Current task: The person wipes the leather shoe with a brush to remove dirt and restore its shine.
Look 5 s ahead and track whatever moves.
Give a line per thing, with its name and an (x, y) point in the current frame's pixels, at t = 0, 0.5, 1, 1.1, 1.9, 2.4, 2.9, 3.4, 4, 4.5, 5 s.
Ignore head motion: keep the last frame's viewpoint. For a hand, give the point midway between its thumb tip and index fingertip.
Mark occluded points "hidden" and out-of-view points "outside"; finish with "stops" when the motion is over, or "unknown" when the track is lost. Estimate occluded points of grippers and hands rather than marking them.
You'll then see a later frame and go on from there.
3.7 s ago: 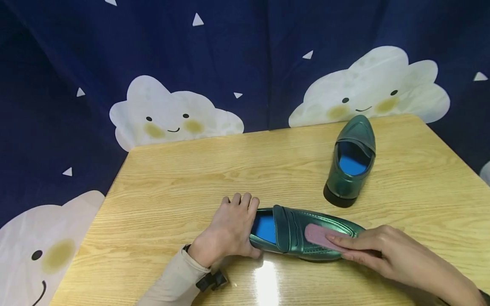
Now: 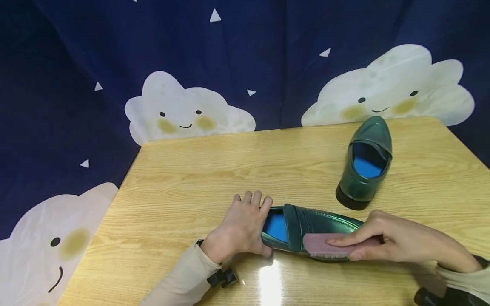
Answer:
pink shoe brush: (331, 246) (315, 216) (314, 206) (314, 206) (322, 223) (319, 211) (306, 234) (306, 211) (307, 242) (308, 229) (310, 214)
right hand: (344, 247) (326, 223) (323, 215) (323, 215) (329, 243) (328, 215) (319, 234) (315, 219) (319, 247) (320, 235) (320, 220)

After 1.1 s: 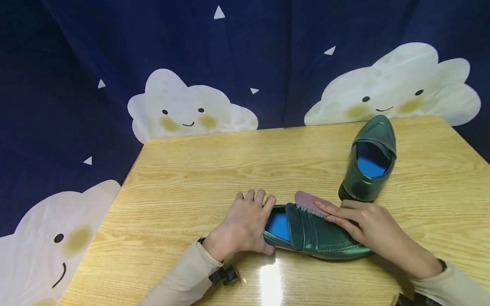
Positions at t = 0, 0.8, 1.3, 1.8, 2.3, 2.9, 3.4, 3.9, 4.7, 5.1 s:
pink shoe brush: (317, 206) (325, 223) (322, 210) (309, 233) (309, 210) (309, 241) (311, 228) (313, 213) (316, 215) (317, 212)
right hand: (326, 214) (332, 242) (331, 214) (322, 234) (318, 218) (322, 246) (323, 234) (323, 219) (328, 222) (328, 219)

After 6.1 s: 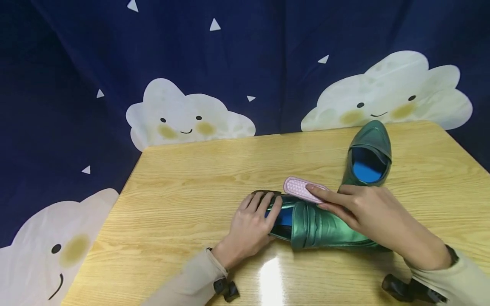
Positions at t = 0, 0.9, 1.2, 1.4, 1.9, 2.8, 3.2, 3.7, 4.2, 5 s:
green leather loafer: (314, 224) (301, 242) (292, 243) (292, 244) (293, 244) (301, 237) (301, 237) (296, 242) stops
pink shoe brush: (306, 190) (281, 218) (268, 221) (266, 224) (261, 227) (256, 240) (256, 236) (260, 227) (258, 230) (268, 217)
left hand: (282, 216) (253, 231) (252, 231) (252, 232) (252, 231) (251, 230) (252, 231) (252, 231) (246, 237) (245, 241)
right hand: (316, 198) (287, 223) (280, 228) (278, 233) (272, 233) (266, 242) (267, 239) (269, 235) (269, 235) (276, 227)

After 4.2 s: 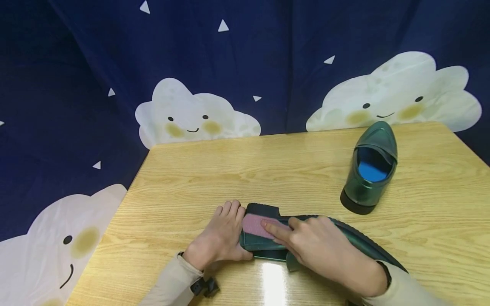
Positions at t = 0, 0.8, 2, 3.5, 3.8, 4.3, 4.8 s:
green leather loafer: (300, 240) (297, 240) (307, 230) (304, 243) (304, 242) (304, 234) (307, 241)
pink shoe brush: (263, 226) (272, 214) (263, 246) (280, 235) (285, 220) (281, 246) (291, 221)
right hand: (273, 232) (280, 223) (275, 249) (288, 238) (292, 225) (289, 250) (299, 227)

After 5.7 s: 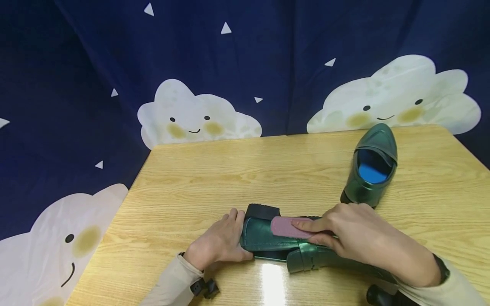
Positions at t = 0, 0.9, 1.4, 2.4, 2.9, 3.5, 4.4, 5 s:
green leather loafer: (308, 244) (309, 243) (310, 235) (311, 243) (312, 235) (312, 242) stops
pink shoe brush: (294, 227) (305, 224) (305, 243) (317, 237) (317, 250) (326, 232) (333, 240) (337, 244)
right hand: (304, 232) (316, 233) (319, 250) (331, 244) (333, 257) (339, 243) (349, 253) (356, 257)

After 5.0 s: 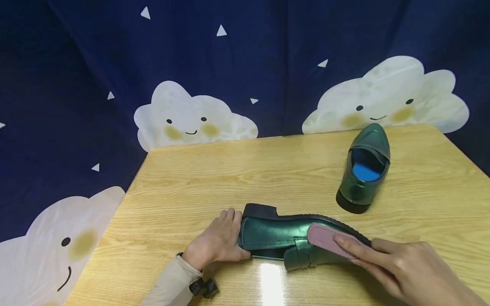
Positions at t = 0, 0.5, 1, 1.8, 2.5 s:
pink shoe brush: (333, 241) (340, 241) (351, 239) (363, 238) (362, 240)
right hand: (351, 253) (356, 258) (361, 257) (371, 256) (370, 255)

